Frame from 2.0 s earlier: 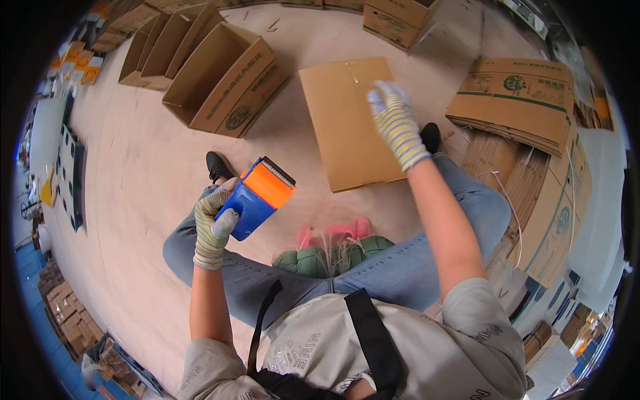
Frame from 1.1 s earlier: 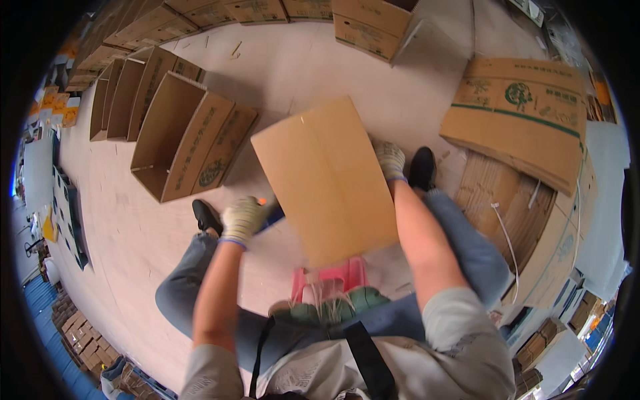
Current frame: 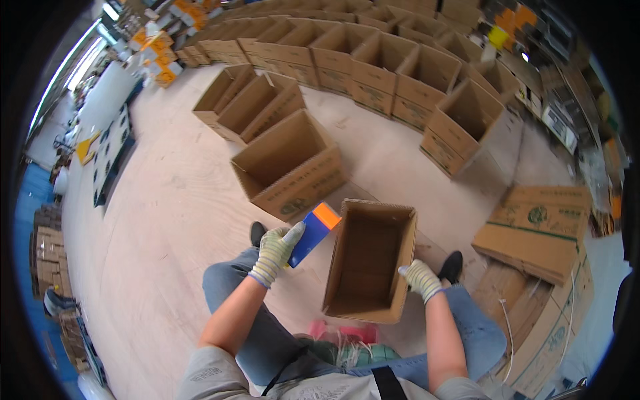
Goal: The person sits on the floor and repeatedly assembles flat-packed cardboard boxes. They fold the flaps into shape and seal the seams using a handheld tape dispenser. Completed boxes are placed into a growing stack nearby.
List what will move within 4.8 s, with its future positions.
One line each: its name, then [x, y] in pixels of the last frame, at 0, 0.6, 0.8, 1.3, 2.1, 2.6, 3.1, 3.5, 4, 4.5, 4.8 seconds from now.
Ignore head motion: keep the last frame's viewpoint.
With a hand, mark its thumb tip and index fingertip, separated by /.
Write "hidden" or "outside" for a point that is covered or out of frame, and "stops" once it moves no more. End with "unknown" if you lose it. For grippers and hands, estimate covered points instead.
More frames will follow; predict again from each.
blue and orange tape dispenser: [311, 234] [286, 207] [263, 225] [338, 225] [370, 251] [342, 250] [293, 237] [306, 262] [306, 255] [356, 171] [346, 216]
brown cardboard box with green print: [370, 260] [298, 128] [274, 134] stops
brown cardboard box with green print: [535, 228] [535, 228] [535, 228] [547, 230] [469, 259] [394, 266] [382, 259] [377, 242] [381, 243] [383, 250] [380, 255]
left hand: [301, 224]/[296, 237] [266, 209]/[270, 218] [240, 231]/[244, 227] [322, 219]/[324, 222] [381, 294]/[371, 276] [351, 283]/[339, 272] [324, 250]/[311, 247] [319, 258]/[324, 254] [350, 260]/[334, 253] [363, 215]/[368, 197] [353, 244]/[363, 234]
right hand: [399, 264]/[407, 266] [298, 140]/[306, 134] [327, 182]/[335, 173] [552, 258]/[572, 256] [537, 240]/[540, 240] [451, 226]/[459, 234] [444, 242]/[455, 231] [417, 243]/[425, 219] [361, 266]/[382, 241] [363, 265]/[380, 256] [369, 256]/[376, 255]

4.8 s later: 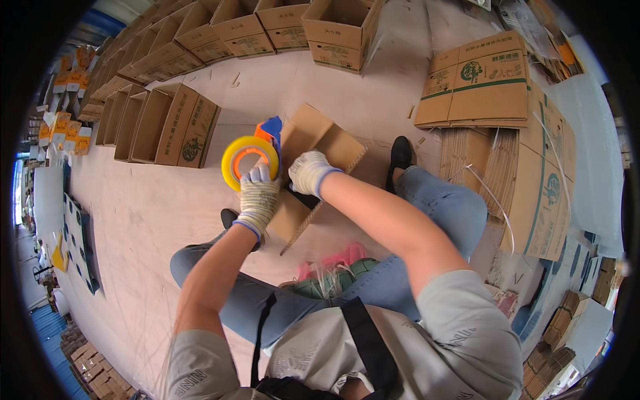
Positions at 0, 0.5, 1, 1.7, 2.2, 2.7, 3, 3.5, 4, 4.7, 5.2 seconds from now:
blue and orange tape dispenser: [254, 158] [254, 159] [225, 210] [229, 163] [273, 178] [266, 178] [266, 178] [292, 158] [301, 161] [239, 225] [233, 232]
brown cardboard box with green print: [308, 175] [306, 175] [297, 174] [301, 166] [302, 164] [297, 166] [307, 171] [307, 171] [308, 167] [282, 170] [282, 168]
left hand: [275, 179]/[278, 165] [273, 185]/[275, 178] [256, 203]/[244, 200] [251, 191]/[252, 176] [281, 191]/[262, 188] [250, 160]/[253, 178] [253, 163]/[253, 177] [288, 150]/[272, 164] [291, 156]/[281, 170] [230, 224]/[228, 232] [233, 227]/[222, 241]
right hand: [292, 182]/[301, 177] [299, 148]/[304, 120] [312, 134]/[331, 110] [338, 124]/[341, 113] [342, 122]/[341, 115] [337, 114]/[340, 111] [273, 133]/[286, 152] [370, 98]/[378, 104] [341, 131]/[344, 130] [266, 153]/[270, 132] [260, 151]/[264, 132]

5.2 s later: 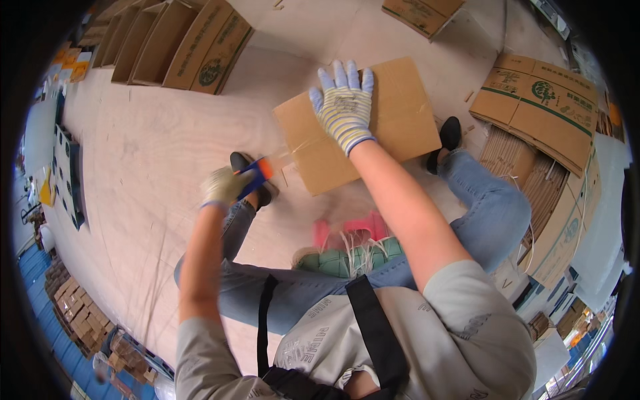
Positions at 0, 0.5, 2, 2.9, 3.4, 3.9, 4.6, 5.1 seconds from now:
blue and orange tape dispenser: [252, 178] [258, 117] [275, 145] [230, 119] [215, 118] [301, 140] [354, 141] [337, 161]
brown cardboard box with green print: [357, 125] [372, 113] [360, 138] [295, 112] [224, 76] stops
brown cardboard box with green print: [536, 107] [536, 107] [536, 107] [536, 107] [536, 107] [540, 96] [433, 113] [369, 151]
left hand: [254, 173]/[236, 186] [259, 116]/[243, 122] [306, 136]/[301, 139] [221, 122]/[222, 133] [191, 128]/[207, 124] [282, 141]/[289, 152] [389, 210]/[368, 166] [353, 194]/[342, 175]
right hand: [315, 90]/[324, 68] [404, 123]/[446, 119] [401, 114]/[409, 119] [320, 136]/[329, 136] [371, 55]/[385, 49] [562, 130]/[588, 141] [536, 117]/[540, 101] [442, 106]/[446, 106]

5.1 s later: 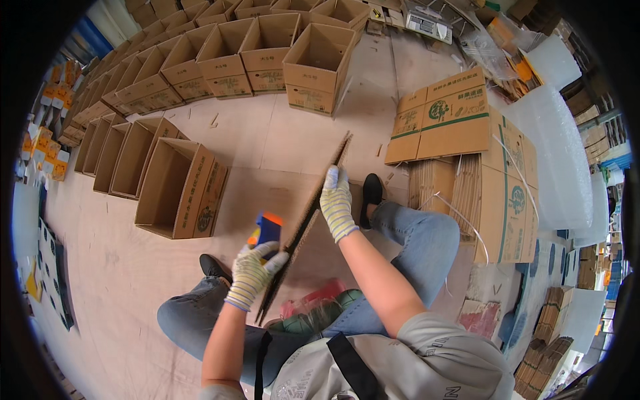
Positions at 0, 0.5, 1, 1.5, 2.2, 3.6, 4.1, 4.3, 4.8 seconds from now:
blue and orange tape dispenser: [266, 235] [202, 257] [223, 249] [225, 251] [223, 171] [272, 134] [267, 141] [258, 137] [256, 226]
brown cardboard box with green print: [305, 228] [267, 212] [278, 204] [279, 201] [284, 211] [288, 229] [287, 229] [285, 220] [281, 216]
left hand: [284, 257]/[275, 246] [220, 243]/[216, 255] [244, 253]/[241, 250] [267, 241]/[253, 247] [252, 190]/[239, 178] [310, 153]/[292, 148] [303, 158]/[288, 151] [275, 161]/[275, 154] [273, 244]/[254, 228]
right hand: [331, 167]/[342, 166] [301, 174]/[303, 160] [318, 188]/[314, 165] [286, 233]/[291, 187] [285, 240]/[297, 206] [303, 181]/[325, 166] [305, 184]/[318, 170] stops

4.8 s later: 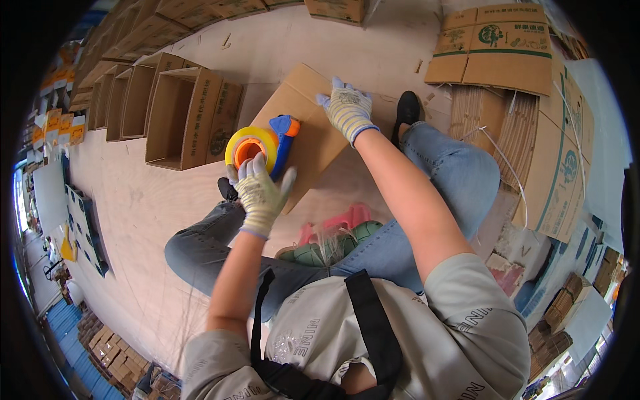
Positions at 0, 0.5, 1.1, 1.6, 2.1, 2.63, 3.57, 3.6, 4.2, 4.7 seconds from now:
blue and orange tape dispenser: [262, 150] [257, 145] [263, 152] [263, 157] [286, 141] [287, 150] [250, 207] [247, 208] [242, 189] [238, 173]
brown cardboard box with green print: [298, 135] [295, 138] [295, 138] [298, 139] [298, 139] [300, 142] [284, 144] [284, 144] [283, 145] [301, 143]
left hand: [283, 169]/[260, 152] [237, 134]/[246, 151] [242, 141]/[249, 152] [242, 152]/[248, 156] [272, 140]/[263, 153] [269, 149]/[264, 160] [233, 212]/[234, 221] [231, 213]/[232, 222] [269, 190]/[265, 191] [243, 167]/[233, 176]
right hand: [320, 96]/[336, 84] [320, 95]/[335, 84] [318, 96]/[334, 85] [276, 93]/[281, 118] [363, 41]/[375, 51] [322, 90]/[330, 95] [249, 141]/[247, 120] [244, 147]/[241, 126] [245, 142]/[242, 120] [332, 112]/[356, 100]

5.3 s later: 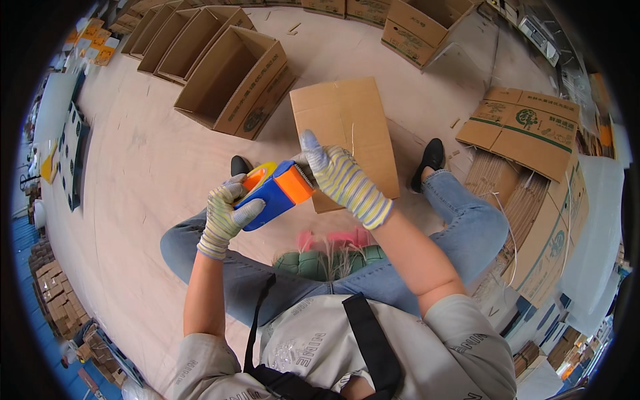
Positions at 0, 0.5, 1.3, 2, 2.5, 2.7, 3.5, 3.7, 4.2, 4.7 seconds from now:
blue and orange tape dispenser: [274, 193] [240, 187] [250, 142] [225, 131] [227, 130] [226, 132] [367, 159] [364, 140] [353, 123] hidden
brown cardboard box with green print: [345, 142] [345, 142] [326, 141] [314, 122] [220, 61] [214, 56] stops
brown cardboard box with green print: [520, 130] [520, 130] [520, 130] [520, 130] [520, 130] [520, 130] [527, 129] [514, 105] [402, 132] [345, 92]
white plastic strap: hidden hidden hidden hidden hidden hidden hidden hidden [469, 116] [486, 125]
left hand: [261, 205]/[252, 199] [234, 187]/[217, 190] [288, 130]/[283, 135] [214, 135]/[217, 145] [225, 136]/[220, 143] [213, 137]/[214, 147] [352, 149]/[342, 128] [358, 152]/[360, 132] [381, 160]/[370, 144] [312, 101]/[308, 103]
right hand: [306, 133]/[305, 169] [426, 115]/[429, 116] [379, 114]/[383, 117] [336, 139]/[342, 143] [232, 58]/[252, 55] [261, 85]/[267, 80] [552, 160]/[552, 168] [569, 130]/[567, 136] [510, 66]/[508, 62] [534, 161]/[532, 162]

